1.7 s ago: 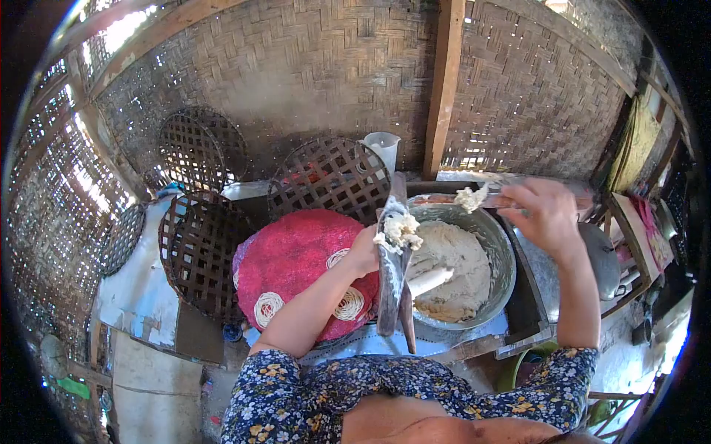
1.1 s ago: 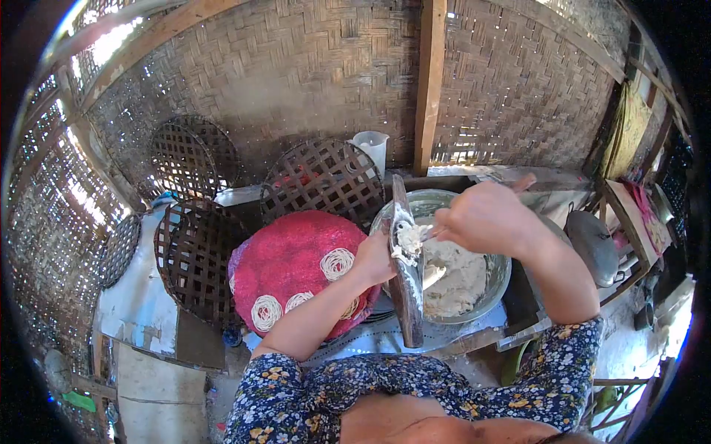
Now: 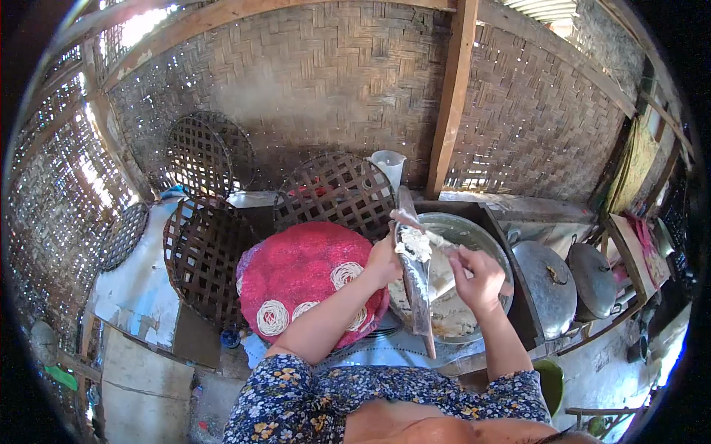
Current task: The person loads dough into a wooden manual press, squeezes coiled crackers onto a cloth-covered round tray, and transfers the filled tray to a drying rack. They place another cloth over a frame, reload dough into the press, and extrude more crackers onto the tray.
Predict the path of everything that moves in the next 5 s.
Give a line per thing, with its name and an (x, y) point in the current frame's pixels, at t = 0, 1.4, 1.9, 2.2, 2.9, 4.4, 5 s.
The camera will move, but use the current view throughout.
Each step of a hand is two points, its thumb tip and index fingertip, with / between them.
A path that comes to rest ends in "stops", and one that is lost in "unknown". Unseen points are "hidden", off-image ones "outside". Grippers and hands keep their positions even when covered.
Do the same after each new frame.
wooden press base with metal cylinder: (412, 258) (328, 215) (316, 209) (391, 253) (424, 311) (314, 288) (277, 279)
wooden press plunger: (430, 333) (382, 288) (402, 246) (434, 230) (443, 236) (372, 319) (299, 282)
wooden dough spatula: (442, 244) (421, 278) (423, 281) (429, 274) (419, 281) (471, 312) (471, 312)
left hand: (405, 238)/(415, 236) (335, 233)/(343, 221) (349, 224)/(350, 204) (389, 245)/(402, 231) (436, 291)/(433, 284) (327, 312)/(326, 290) (294, 311)/(290, 292)
right hand: (457, 260)/(464, 253) (447, 286)/(447, 278) (455, 295)/(454, 289) (457, 293)/(458, 289) (456, 304)/(455, 301) (350, 342)/(391, 308) (300, 340)/(301, 272)

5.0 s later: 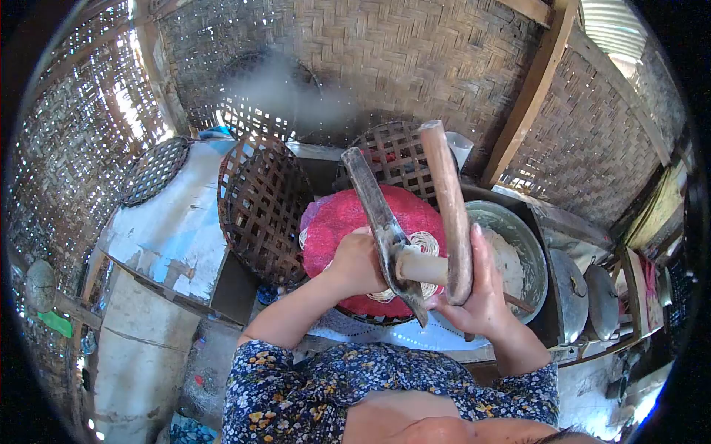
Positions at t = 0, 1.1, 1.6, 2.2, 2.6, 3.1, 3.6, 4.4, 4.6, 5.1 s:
wooden press base with metal cylinder: (387, 235) (378, 215) (369, 201) (365, 191) (376, 203) (393, 201) (400, 182) (356, 211) (342, 214) (323, 200)
wooden press plunger: (453, 239) (400, 204) (391, 191) (394, 189) (410, 206) (422, 205) (428, 192) (382, 195) (357, 198) (342, 187)
left hand: (401, 271)/(400, 251) (316, 143)/(338, 147) (299, 135)/(316, 141) (287, 122)/(302, 132) (315, 140)/(334, 150) (408, 206)/(413, 212) (391, 217)/(386, 225) (274, 122)/(316, 106) (263, 147)/(294, 130) (236, 144)/(262, 118)
right hand: (426, 302)/(473, 229) (440, 233)/(426, 241) (439, 235)/(432, 232) (442, 247)/(439, 223) (458, 265)/(451, 242) (455, 254)/(453, 237) (453, 242)/(449, 231) (425, 223)/(414, 255) (393, 215)/(393, 242) (387, 214)/(396, 226)

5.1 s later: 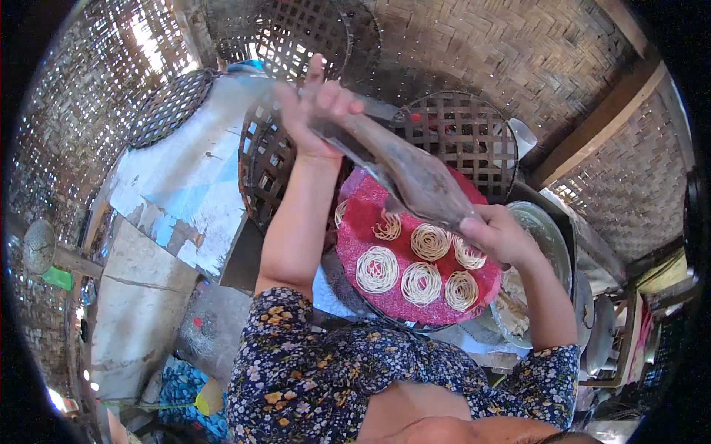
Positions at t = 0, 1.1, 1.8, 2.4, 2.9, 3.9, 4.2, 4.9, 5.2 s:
wooden press base with metal cylinder: (389, 192) (404, 206) (412, 181) (411, 164) (344, 255) (331, 250) (328, 250) (326, 250) (321, 254)
wooden press plunger: (418, 180) (443, 215) (444, 193) (443, 180) (297, 230) (287, 234) (283, 234) (282, 236) (276, 238)
left hand: (272, 90)/(317, 60) (326, 103)/(383, 92) (415, 193)/(421, 203) (403, 217)/(401, 176) (319, 219)/(315, 202) (322, 234)/(306, 208) (320, 238)/(303, 209) (314, 235)/(299, 210) (299, 230)/(293, 212)
right hand: (463, 226)/(464, 236) (479, 268)/(481, 256) (479, 248)/(478, 245) (475, 242)/(466, 239) (454, 225)/(459, 222) (450, 230)/(453, 227) (452, 225)/(453, 221) (451, 227)/(445, 224) (478, 211)/(473, 207)

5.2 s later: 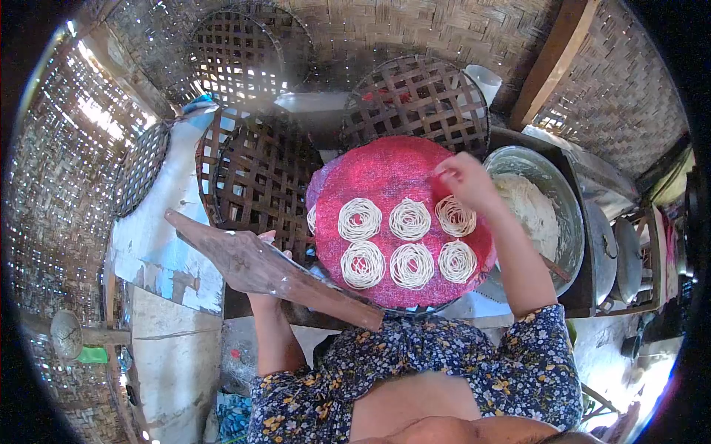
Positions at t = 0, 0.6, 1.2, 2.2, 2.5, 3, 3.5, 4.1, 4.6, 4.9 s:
wooden press base with metal cylinder: (300, 266) (287, 291) (316, 338) (370, 354) (360, 357) (334, 343) (344, 263) (539, 236) (571, 277) (567, 262)
wooden press plunger: (253, 264) (243, 289) (266, 345) (323, 357) (315, 367) (288, 352) (396, 269) (575, 233) (618, 322) (628, 315)
round tray covered with pink cloth: (402, 222) (405, 220) (407, 222) (444, 247) (441, 249) (417, 229) (404, 217) stops
left hand: (271, 250)/(262, 235) (233, 265)/(257, 251) (303, 324)/(278, 297) (315, 340)/(331, 312) (300, 352)/(324, 320) (281, 336)/(297, 307) (416, 294)/(395, 266) (506, 267)/(506, 248) (533, 306)/(540, 292) (537, 292)/(542, 279)
right hand: (449, 175)/(443, 171) (490, 199)/(483, 196) (492, 203)/(488, 208) (484, 312)/(472, 290) (493, 303)/(475, 279) (423, 287)/(413, 276) (497, 301)/(473, 304) (566, 254)/(565, 220) (622, 307)/(644, 268) (646, 279)/(662, 252)

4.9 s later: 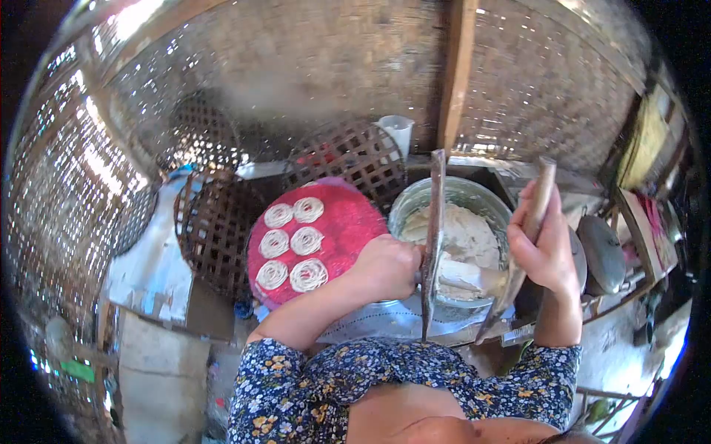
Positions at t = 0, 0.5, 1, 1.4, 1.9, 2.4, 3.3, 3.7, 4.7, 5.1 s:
wooden press base with metal cylinder: (432, 246) (415, 236) (363, 209) (279, 201) (254, 203) (269, 212) (281, 217) (411, 225) (416, 228) (408, 223)
wooden press plunger: (509, 272) (524, 228) (465, 207) (360, 160) (335, 177) (357, 211) (373, 243) (435, 251) (432, 265) (426, 258)
wooden dough spatula: (476, 273) (476, 273) (472, 269) (470, 265) (467, 260) (468, 272) (462, 282) (505, 213) (494, 227) (496, 204)
left hand: (405, 278)/(406, 265) (429, 253)/(431, 228) (392, 215)/(388, 180) (291, 181)/(288, 161) (250, 191)/(265, 169) (265, 209)/(278, 177) (320, 239)/(310, 205) (418, 237)/(408, 207) (425, 233)/(420, 215) (422, 228)/(417, 208)
right hand: (517, 226)/(528, 191) (578, 207)/(595, 202) (518, 223)/(525, 217) (490, 253)/(556, 180) (473, 258)/(476, 247) (490, 271)/(487, 267) (476, 278)/(480, 284) (531, 238)/(513, 237) (478, 234)/(472, 222) (519, 211)/(517, 204)

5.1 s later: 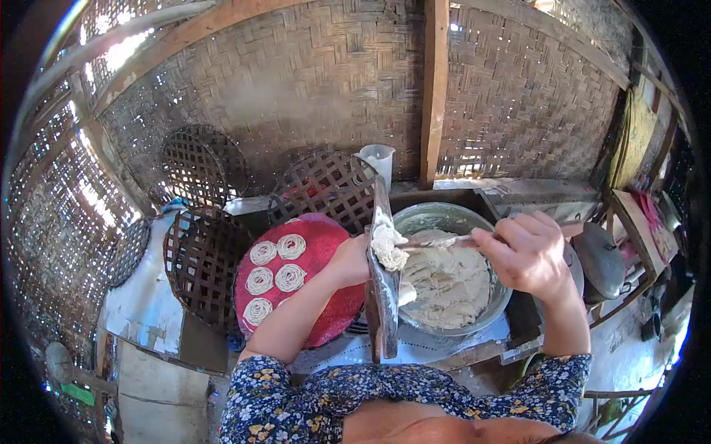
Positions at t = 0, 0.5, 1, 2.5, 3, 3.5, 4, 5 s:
wooden press base with metal cylinder: (384, 260) (357, 247) (361, 249) (376, 235) (354, 233) (292, 246) (314, 272) (298, 274)
wooden press plunger: (404, 294) (381, 292) (383, 299) (398, 299) (388, 295) (387, 302) (372, 266) (358, 242)
wooden dough spatula: (467, 240) (457, 228) (431, 253) (432, 275) (440, 282) (473, 323) hidden hidden
left hand: (398, 264)/(393, 244) (373, 254)/(374, 241) (375, 249)/(376, 236) (384, 236)/(387, 228) (368, 238)/(367, 231) (325, 260)/(331, 210) (330, 299)/(324, 277) (279, 291)/(295, 224)
right hand: (491, 245)/(488, 239) (481, 241)/(487, 227) (458, 258)/(465, 246) (448, 274)/(456, 268) (461, 293)/(464, 288) (438, 281)/(363, 302) (369, 324)/(386, 241) (394, 324)/(350, 307)

